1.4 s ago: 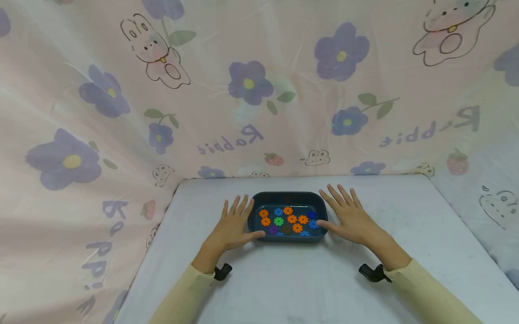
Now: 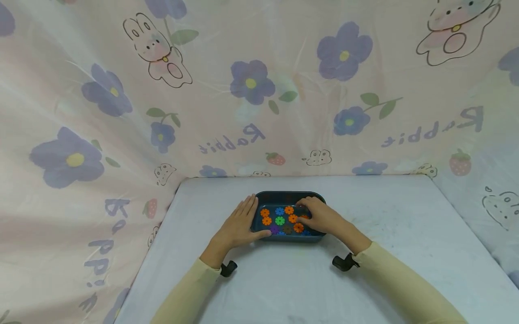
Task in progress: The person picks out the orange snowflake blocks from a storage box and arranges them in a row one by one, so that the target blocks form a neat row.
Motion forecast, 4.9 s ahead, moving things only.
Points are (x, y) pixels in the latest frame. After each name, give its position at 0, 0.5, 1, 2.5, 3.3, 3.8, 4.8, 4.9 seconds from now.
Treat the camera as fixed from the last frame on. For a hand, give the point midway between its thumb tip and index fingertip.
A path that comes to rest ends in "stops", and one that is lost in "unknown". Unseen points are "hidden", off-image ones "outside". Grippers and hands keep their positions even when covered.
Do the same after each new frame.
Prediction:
orange snowflake block: (293, 219) (293, 219) (292, 218) (292, 214) (312, 204) (331, 205) (338, 219) (337, 218)
right hand: (299, 215) (296, 219) (295, 221) (295, 216) (316, 207) (336, 208) (342, 223) (341, 223)

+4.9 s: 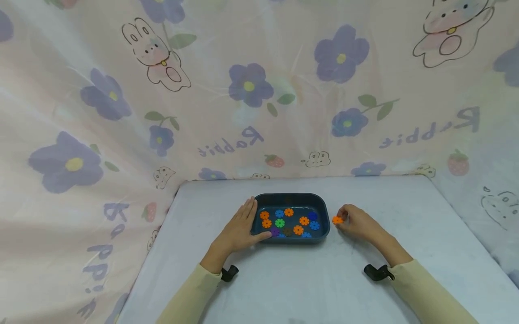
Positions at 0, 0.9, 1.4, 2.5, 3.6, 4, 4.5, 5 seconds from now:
right hand: (340, 225) (326, 205) (313, 216) (307, 224) (307, 225) (308, 225) (308, 225) (305, 220)

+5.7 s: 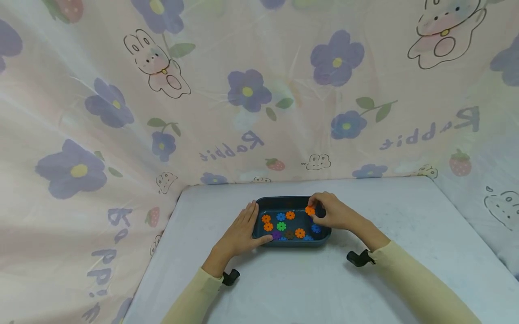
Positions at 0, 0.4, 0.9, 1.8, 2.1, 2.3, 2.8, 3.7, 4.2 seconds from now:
orange snowflake block: (310, 211) (327, 210) (347, 217) (350, 224) stops
right hand: (314, 214) (332, 213) (352, 221) (354, 228) (354, 227) (354, 227) (351, 221) (311, 222) (301, 229)

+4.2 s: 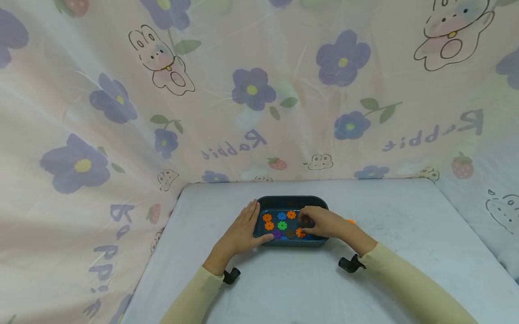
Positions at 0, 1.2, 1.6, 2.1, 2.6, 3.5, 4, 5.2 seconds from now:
orange snowflake block: (301, 232) (301, 230) (301, 229) (299, 225) (308, 216) (347, 212) (359, 217) (361, 223)
right hand: (303, 229) (303, 233) (304, 232) (302, 228) (311, 220) (350, 215) (361, 222) (365, 228)

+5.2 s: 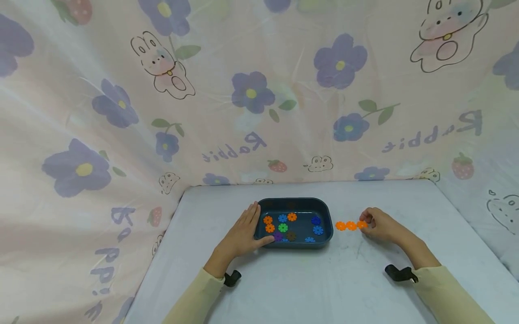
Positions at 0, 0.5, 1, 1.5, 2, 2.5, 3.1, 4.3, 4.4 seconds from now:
right hand: (365, 229) (355, 217) (329, 211) (308, 213) (298, 213) (295, 217) stops

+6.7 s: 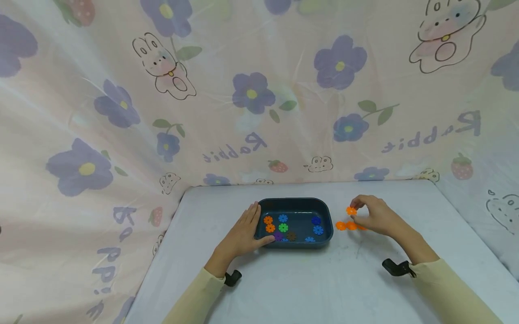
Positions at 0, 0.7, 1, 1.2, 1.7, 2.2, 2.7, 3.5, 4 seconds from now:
orange snowflake block: (351, 211) (370, 221) (373, 223) stops
right hand: (355, 216) (374, 226) (379, 228) (379, 228) (379, 229) (371, 221) (345, 211) (304, 217) (286, 223)

